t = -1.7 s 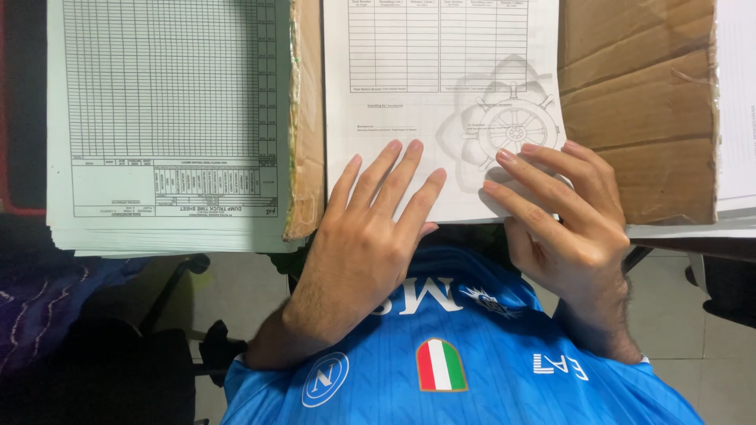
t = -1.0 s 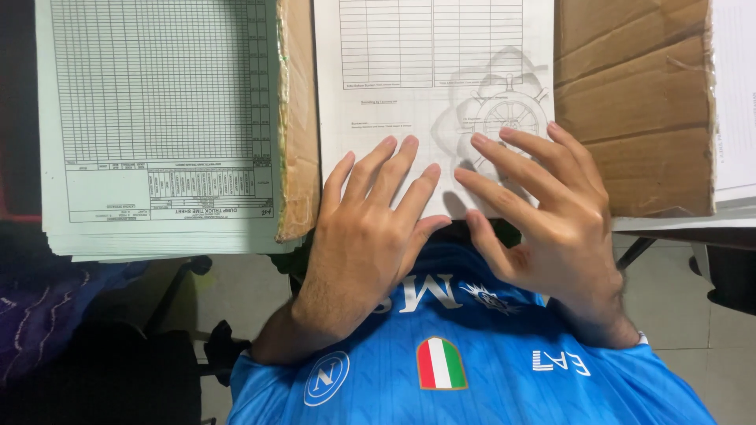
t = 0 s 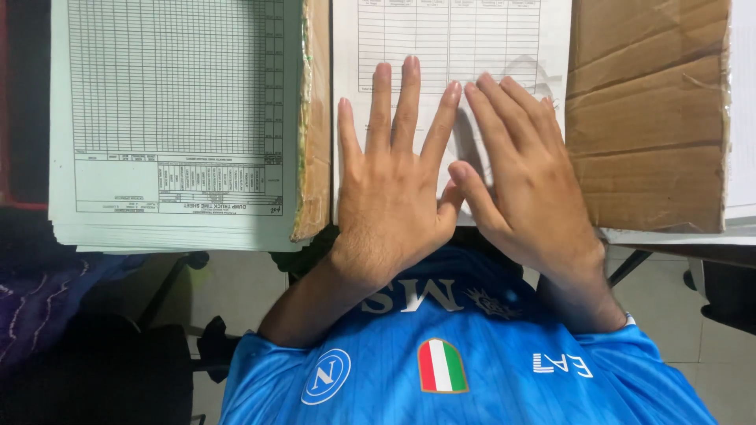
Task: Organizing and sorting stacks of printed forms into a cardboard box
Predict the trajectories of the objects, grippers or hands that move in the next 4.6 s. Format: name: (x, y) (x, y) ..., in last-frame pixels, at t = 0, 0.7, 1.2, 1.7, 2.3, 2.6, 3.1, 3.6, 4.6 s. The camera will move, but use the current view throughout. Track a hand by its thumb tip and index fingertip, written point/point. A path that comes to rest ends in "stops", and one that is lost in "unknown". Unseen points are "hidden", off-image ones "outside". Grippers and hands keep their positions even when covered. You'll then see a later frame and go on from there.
green time sheet: (177, 73) (177, 73) (177, 73) (166, 60) (154, 64) (103, 91) (399, 93) (470, 97) (458, 35)
left hand: (461, 172)/(457, 81) (456, 256)/(450, 178) (270, 209)/(156, 126) (239, 194)/(181, 129) (55, 210)/(5, 141) (45, 253)/(42, 252) (457, 368)/(489, 313) (520, 330)/(522, 277) (471, 231)/(472, 194)
right hand: (456, 163)/(468, 90) (448, 187)/(454, 104) (448, 189)/(439, 111) (436, 199)/(436, 112) (436, 198)/(437, 113) (437, 201)/(445, 112) (579, 275)/outside (584, 271)/(560, 259) (541, 220)/(511, 210)

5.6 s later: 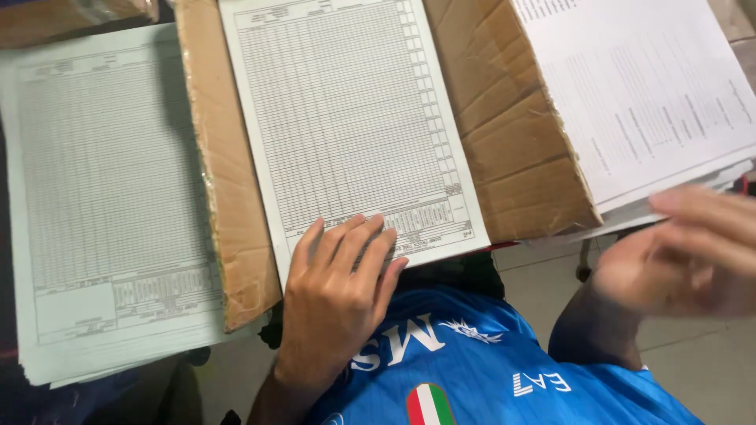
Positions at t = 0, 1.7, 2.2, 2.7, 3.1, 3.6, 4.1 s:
white text form with blank lines: (632, 59) hidden (405, 124) (332, 138) (334, 135) (337, 128) (337, 128)
left hand: (405, 258)/(392, 233) (408, 265)/(385, 236) (417, 274)/(415, 284) (343, 281)/(352, 252) (352, 273)/(344, 251) (356, 276)/(339, 249) (362, 277)/(338, 244)

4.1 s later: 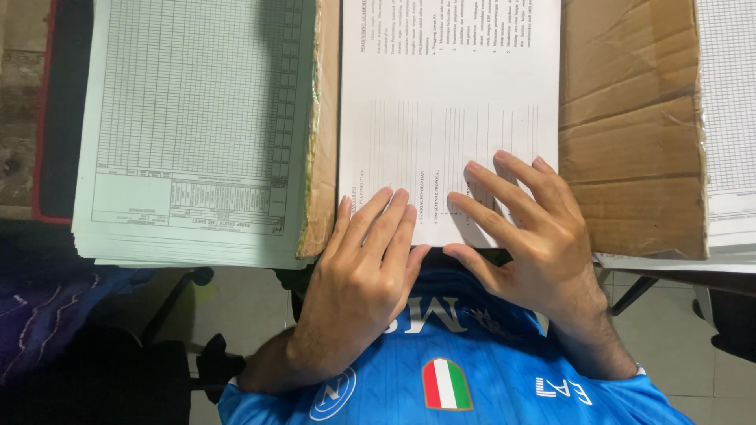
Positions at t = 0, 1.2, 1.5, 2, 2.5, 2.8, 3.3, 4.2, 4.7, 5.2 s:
green time sheet: (198, 94) (172, 125) (153, 106) (141, 135) (338, 129) (431, 99) (455, 89) (457, 77) stops
left hand: (425, 246)/(413, 206) (263, 207)/(235, 161) (193, 230)/(209, 180) (116, 250)/(138, 220) (447, 270)/(453, 265) (492, 281)/(508, 244) (471, 276)/(469, 184) (461, 253)/(452, 181) (493, 275)/(484, 172) (481, 269)/(476, 177)
right hand: (445, 244)/(456, 198) (430, 202)/(434, 185) (432, 201)/(435, 186) (425, 201)/(420, 185) (471, 221)/(490, 189) (536, 253)/(684, 231) (550, 212)/(532, 214) (604, 66)/(577, 21) (513, 14)/(519, 0) (492, 19)/outside

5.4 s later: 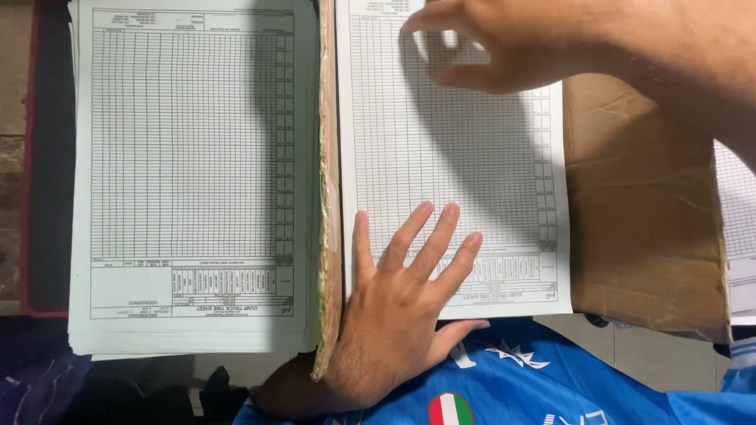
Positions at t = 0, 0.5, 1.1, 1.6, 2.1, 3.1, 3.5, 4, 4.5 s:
white grid time sheet: (738, 207) (738, 207) (738, 207) (738, 207) outside outside outside (610, 234) (463, 209)
left hand: (488, 329)/(478, 240) (495, 318)/(483, 231) (493, 319)/(465, 219) (501, 323)/(471, 222) (497, 324)/(466, 224) (556, 300)/(560, 246) (613, 390)/(635, 417) (485, 415)/(499, 397) (447, 367)/(447, 358)
right hand: (440, 77)/(411, 32) (496, 179)/(466, 102) (600, 405)/(580, 329) (688, 274)/(741, 203) outside (681, 347)/(734, 328) (689, 365)/(677, 343) (609, 374)/(603, 342) (513, 331)/(497, 313)

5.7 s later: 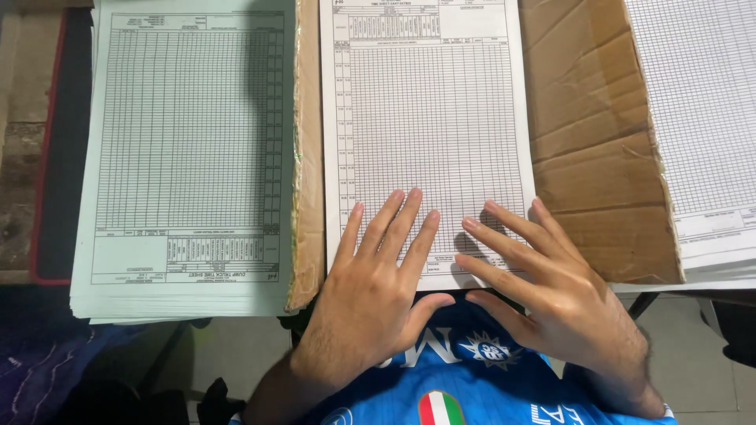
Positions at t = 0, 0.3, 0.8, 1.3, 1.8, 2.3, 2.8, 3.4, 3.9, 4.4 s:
green time sheet: (189, 144) (189, 144) (189, 144) (189, 144) (189, 144) (189, 144) (189, 144) (196, 165) (169, 174) (362, 126)
left hand: (455, 301)/(437, 214) (453, 294)/(437, 211) (452, 288)/(436, 208) (462, 287)/(440, 209) (460, 277)/(447, 211) (458, 310)/(439, 218) (241, 302)/(147, 236) (221, 272)/(171, 228) (51, 349)/(12, 289) (287, 285)/(284, 311)
right hand: (467, 297)/(457, 260) (471, 291)/(456, 258) (466, 298)/(457, 265) (500, 316)/(464, 259) (480, 225)/(422, 136) (459, 171)/(399, 59) (462, 163)/(397, 56) (456, 162)/(397, 55) (456, 119)/(398, 46) (558, 218)/(560, 209)

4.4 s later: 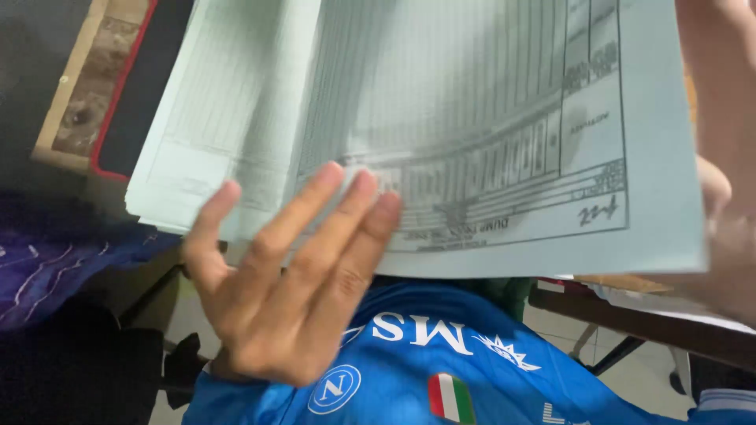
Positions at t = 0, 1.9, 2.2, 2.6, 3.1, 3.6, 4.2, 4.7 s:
green time sheet: (484, 77) (507, 114) (507, 114) (507, 114) (507, 114) (507, 114) (507, 114) hidden
white grid time sheet: outside outside outside outside outside outside (592, 151) (543, 138)
left hand: (399, 193)/(396, 212) (477, 267)/(500, 213) (478, 265)/(502, 212) (475, 270)/(503, 209) (506, 295)/(501, 206) (536, 259)/(556, 203) (506, 277)/(500, 277) (484, 293)/(492, 252)
right hand: (631, 205)/(643, 192) (574, 292)/(604, 219) outside (733, 261)/outside outside outside/(727, 263) (547, 296)/(525, 263) (506, 303)/(507, 232)

